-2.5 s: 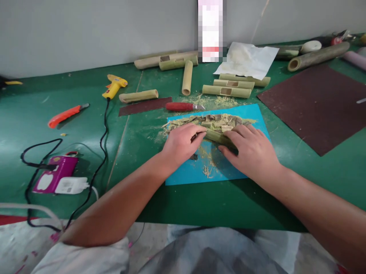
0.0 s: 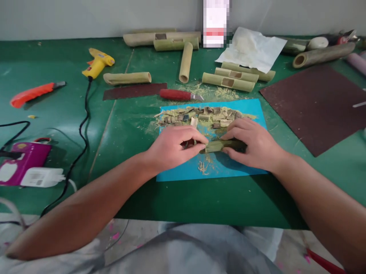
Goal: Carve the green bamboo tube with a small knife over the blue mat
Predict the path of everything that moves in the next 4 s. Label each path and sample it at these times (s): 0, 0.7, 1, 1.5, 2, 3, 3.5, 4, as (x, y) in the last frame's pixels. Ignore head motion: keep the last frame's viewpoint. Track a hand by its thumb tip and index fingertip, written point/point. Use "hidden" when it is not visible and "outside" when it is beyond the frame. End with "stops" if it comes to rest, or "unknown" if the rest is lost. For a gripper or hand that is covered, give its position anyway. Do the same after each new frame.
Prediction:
small worn sandpaper scrap: (189, 143) (192, 147) (196, 144) (193, 148) (194, 151) hidden hidden hidden
left hand: (205, 144)/(208, 146) (205, 146)/(208, 149) (207, 144)/(208, 148) (208, 146)/(208, 151) (208, 146)/(207, 151) (207, 151)/(203, 153) (208, 151)/(207, 152) (211, 151)/(208, 153)

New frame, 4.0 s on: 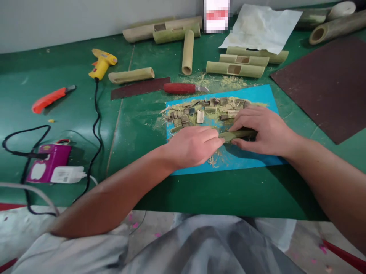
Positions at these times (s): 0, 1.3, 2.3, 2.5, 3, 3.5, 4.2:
left hand: (219, 143)/(215, 146) (218, 123)/(220, 122) (225, 125)/(221, 131) (224, 125)/(220, 131) (223, 124)/(219, 131) (222, 124)/(221, 129) (224, 126)/(221, 132)

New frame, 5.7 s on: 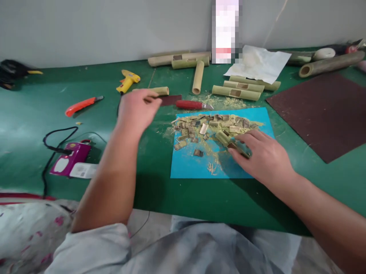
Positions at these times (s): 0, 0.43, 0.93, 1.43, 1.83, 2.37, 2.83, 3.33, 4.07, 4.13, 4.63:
green bamboo tube with a slot: (234, 145) (235, 145) (235, 146) (235, 147) (234, 146) (242, 151) stops
long maroon sandpaper strip: (165, 100) (165, 100) (155, 101) (157, 98) (178, 97) (226, 127) (227, 128) (229, 114) (225, 120) (225, 120) (225, 108)
pale bamboo tube with a slanted end: (157, 91) (157, 91) (157, 91) (151, 88) (154, 79) stops
left hand: (160, 104)/(159, 98) (138, 106)/(132, 94) (141, 111)/(134, 92) (145, 110)/(139, 94) (176, 108)/(177, 100) (230, 156)/(235, 134) (226, 153)/(230, 134) (229, 149)/(227, 144) (221, 133)/(217, 139) (221, 133)/(216, 137) (226, 144)/(213, 139)
right hand: (232, 147)/(236, 141) (233, 146)/(234, 137) (233, 147)/(232, 141) (233, 148)/(231, 141) (231, 149)/(229, 137) (228, 159)/(233, 131) (229, 155)/(233, 136) (232, 145)/(236, 150) (240, 137)/(237, 138) (240, 137)/(239, 138) (226, 146)/(232, 147)

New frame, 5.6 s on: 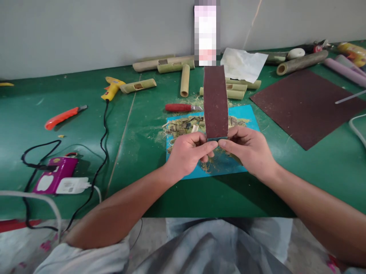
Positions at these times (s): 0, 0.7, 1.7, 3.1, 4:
long maroon sandpaper strip: (216, 105) (213, 125) (213, 115) (213, 119) (202, 112)
left hand: (221, 143)/(207, 152) (218, 141)/(203, 152) (219, 144)/(207, 152) (216, 138)/(208, 152) (211, 132)/(201, 155)
right hand: (217, 140)/(227, 145) (214, 146)/(228, 150) (219, 143)/(231, 148) (222, 142)/(231, 152) (217, 148)/(223, 151)

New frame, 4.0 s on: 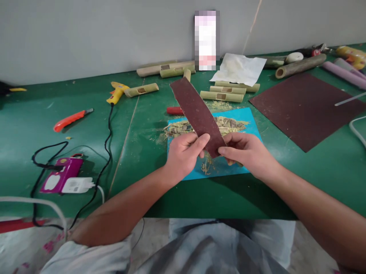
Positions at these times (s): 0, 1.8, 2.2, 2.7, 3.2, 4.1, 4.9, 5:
long maroon sandpaper strip: (198, 116) (133, 96) (150, 90) (151, 87) stops
small maroon sandpaper piece: hidden (252, 120) (234, 126) (212, 135) (157, 159) (200, 147) (206, 140) (207, 139)
left hand: (210, 134)/(200, 156) (159, 94)/(155, 106) (168, 92)/(166, 107) (163, 99)/(163, 110) (170, 88)/(172, 102) (207, 144)/(204, 145) (212, 140)/(214, 136) (212, 139)/(215, 134)
right hand: (216, 149)/(222, 153) (244, 118)/(246, 127) (216, 129)/(225, 138) unknown

